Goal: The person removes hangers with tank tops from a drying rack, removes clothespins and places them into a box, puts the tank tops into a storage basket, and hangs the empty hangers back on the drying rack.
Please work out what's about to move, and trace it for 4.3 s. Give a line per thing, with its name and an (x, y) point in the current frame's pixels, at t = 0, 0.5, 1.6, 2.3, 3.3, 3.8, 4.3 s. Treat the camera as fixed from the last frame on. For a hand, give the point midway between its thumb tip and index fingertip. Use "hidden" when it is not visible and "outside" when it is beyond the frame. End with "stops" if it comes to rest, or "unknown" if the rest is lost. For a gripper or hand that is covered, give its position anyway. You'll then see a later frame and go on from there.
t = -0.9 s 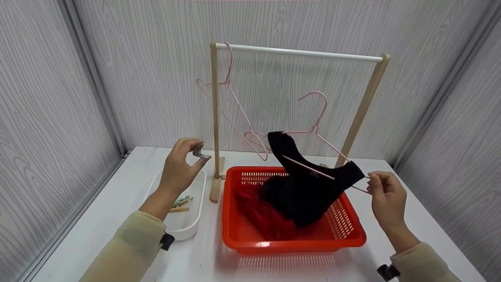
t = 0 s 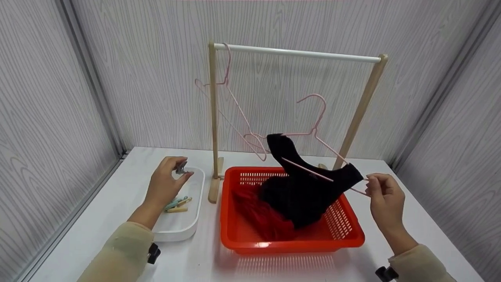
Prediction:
gray clothespin: (182, 168) (180, 184) (178, 195) hidden (164, 198) stops
left hand: (187, 163) (182, 178) (176, 188) (182, 182) (215, 157) (239, 148) unknown

